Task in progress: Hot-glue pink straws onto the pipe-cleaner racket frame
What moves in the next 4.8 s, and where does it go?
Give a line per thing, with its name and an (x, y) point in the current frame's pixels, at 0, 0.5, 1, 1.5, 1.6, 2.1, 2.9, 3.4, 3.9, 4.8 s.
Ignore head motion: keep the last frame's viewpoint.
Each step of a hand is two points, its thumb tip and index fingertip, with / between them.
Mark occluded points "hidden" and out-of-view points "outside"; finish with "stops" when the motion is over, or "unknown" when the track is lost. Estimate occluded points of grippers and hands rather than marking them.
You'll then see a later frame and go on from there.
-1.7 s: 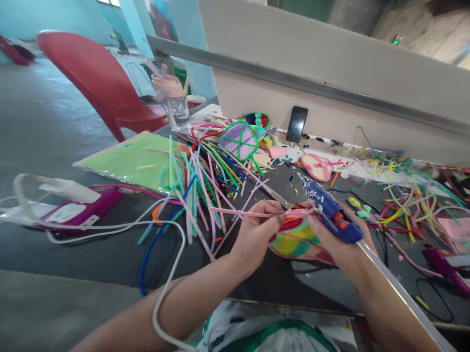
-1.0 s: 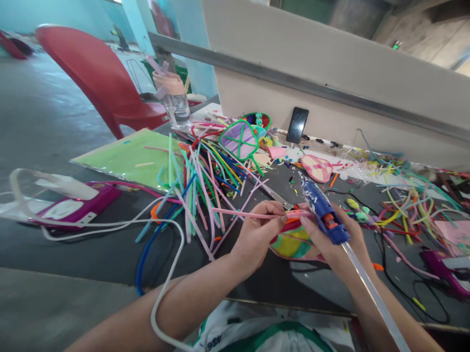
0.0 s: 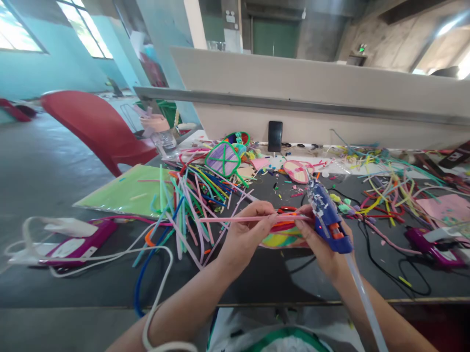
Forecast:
multicolored pipe-cleaner racket: (283, 235) (283, 236) (281, 234) (281, 236) (281, 236) (272, 231) (286, 208) (279, 205) stops
blue hot glue gun: (326, 215) (314, 214) (312, 214) (313, 213) (313, 213) (321, 194) (339, 150) (326, 156) (317, 160) (316, 161)
pink pipe-cleaner straw: (251, 219) (252, 222) (253, 220) (268, 219) (268, 220) (267, 200) (286, 168) (281, 166) stops
left hand: (275, 216)/(276, 219) (275, 222)/(271, 227) (226, 207)/(205, 186) (273, 224)/(275, 222) (274, 224)/(275, 223) (264, 206)/(259, 207) (289, 171)/(277, 171) (285, 168)/(273, 169) stops
right hand: (298, 220)/(301, 214) (294, 221)/(295, 215) (291, 221)/(294, 217) (291, 220)/(294, 214) (290, 220)/(293, 214) (298, 197)/(295, 193) (319, 158)/(321, 154) (309, 159)/(304, 153) (299, 166)/(296, 163) (298, 167)/(296, 164)

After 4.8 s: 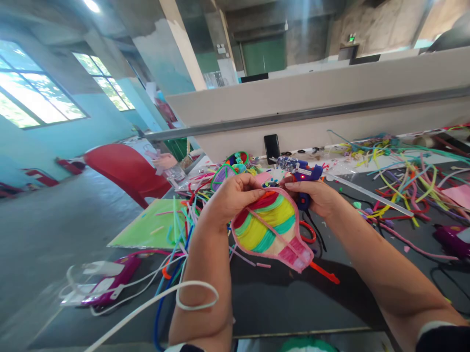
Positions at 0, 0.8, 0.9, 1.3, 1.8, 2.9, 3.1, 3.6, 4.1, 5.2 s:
multicolored pipe-cleaner racket: (270, 228) (270, 230) (272, 231) (269, 231) (271, 232) (274, 231) (274, 232) (276, 234) (274, 244) (300, 265)
blue hot glue gun: (303, 176) (297, 178) (297, 178) (298, 179) (301, 177) (303, 175) (302, 177) (300, 180) (307, 178) (344, 209)
pink pipe-cleaner straw: (267, 189) (266, 190) (266, 190) (266, 190) (269, 191) (272, 191) (273, 191) (275, 192) (274, 194) (294, 211)
left hand: (270, 192)/(263, 192) (271, 194)/(264, 191) (269, 194)/(264, 191) (270, 193)/(263, 192) (274, 194)/(266, 193) (277, 193)/(269, 193) (278, 194)/(270, 195) (284, 195)/(272, 196) (276, 199)/(274, 196) (299, 218)/(297, 217)
right hand: (286, 186)/(284, 182) (279, 192)/(277, 185) (279, 192)/(276, 184) (279, 192)/(278, 186) (284, 193)/(280, 189) (288, 189)/(281, 188) (282, 194)/(280, 192) (280, 194)/(282, 193) (285, 196)/(286, 192) (318, 219)/(317, 217)

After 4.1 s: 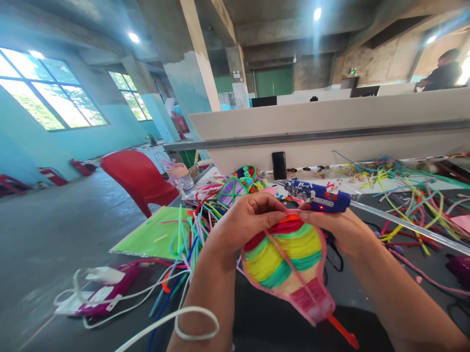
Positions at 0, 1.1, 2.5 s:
multicolored pipe-cleaner racket: (288, 261) (311, 286) (311, 326)
blue hot glue gun: (319, 198) (356, 231) (347, 281)
pink pipe-cleaner straw: (288, 211) (305, 229) (296, 279)
left hand: (291, 216)/(288, 213) (311, 236)/(308, 236) (288, 290)/(288, 292)
right hand: (299, 214)/(299, 209) (330, 239)/(328, 237) (317, 283)/(323, 291)

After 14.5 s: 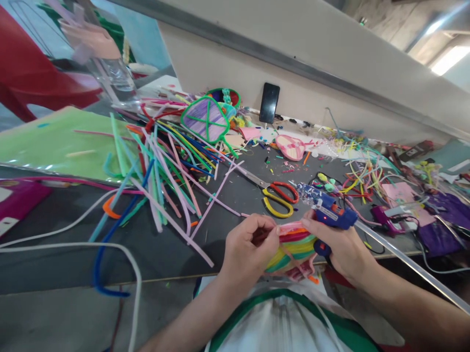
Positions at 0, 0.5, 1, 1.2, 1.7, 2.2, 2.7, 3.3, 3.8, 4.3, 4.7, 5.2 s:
multicolored pipe-cleaner racket: (292, 251) (294, 251) (296, 247) (304, 245) (304, 199) (311, 188) (317, 188) (313, 192) (317, 192) (328, 188) (327, 171) (348, 180)
blue hot glue gun: (327, 209) (327, 210) (330, 199) (340, 193) (356, 146) (363, 116) (364, 113) (357, 115) (362, 114) (377, 111) (396, 108) (422, 107)
pink pipe-cleaner straw: (283, 227) (285, 227) (288, 220) (296, 214) (308, 149) (315, 133) (320, 133) (318, 137) (322, 136) (317, 128) (339, 105) (346, 99)
left hand: (275, 230)/(275, 236) (279, 232)/(277, 235) (282, 222)/(279, 226) (293, 221)/(288, 221) (312, 151)/(295, 152) (323, 137)/(303, 136) (323, 138)/(306, 137) (323, 142)/(310, 139) (331, 141)/(315, 135) (326, 131)/(313, 113) (326, 124)/(305, 123) (366, 129)/(339, 124)
right hand: (304, 221)/(306, 225) (306, 220)/(305, 227) (307, 213)/(309, 218) (315, 207)/(320, 211) (343, 135)/(336, 150) (342, 126)/(325, 132) (343, 136)/(336, 136) (338, 139)/(326, 141) (341, 138)/(332, 139) (356, 138)/(346, 137) (369, 127)/(362, 129) (394, 135)/(376, 138)

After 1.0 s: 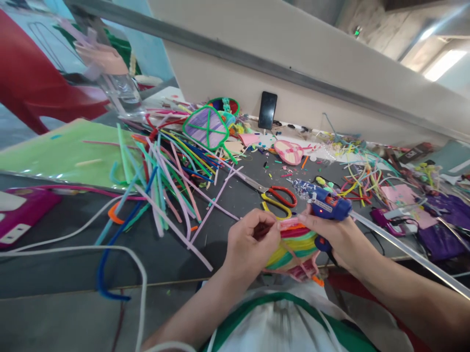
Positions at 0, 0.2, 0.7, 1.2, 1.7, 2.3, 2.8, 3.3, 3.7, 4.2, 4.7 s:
multicolored pipe-cleaner racket: (292, 249) (298, 247) (298, 203) (303, 192) (307, 192) (304, 196) (308, 196) (317, 192) (317, 176) (333, 184) (321, 189)
blue hot glue gun: (324, 202) (332, 197) (347, 151) (351, 124) (350, 121) (344, 123) (348, 123) (362, 119) (380, 117) (400, 117) (379, 123)
pink pipe-cleaner straw: (283, 223) (291, 218) (301, 155) (306, 141) (310, 141) (308, 145) (311, 143) (306, 137) (327, 115) (329, 111) (306, 125)
left hand: (278, 226)/(275, 229) (288, 225)/(283, 225) (304, 157)/(289, 158) (312, 144)/(294, 143) (313, 145)/(298, 145) (313, 149)/(301, 147) (320, 148)/(306, 143) (314, 139)/(303, 122) (314, 133)/(298, 131) (346, 139)/(326, 133) (329, 136)/(320, 136)
right hand: (301, 216)/(304, 221) (308, 211)/(314, 214) (334, 142)/(328, 155) (332, 133)/(316, 139) (331, 143)/(325, 143) (326, 146)/(317, 148) (329, 145)/(322, 146) (343, 145)/(335, 144) (355, 134)/(350, 136) (374, 142)/(360, 145) (353, 148)/(338, 148)

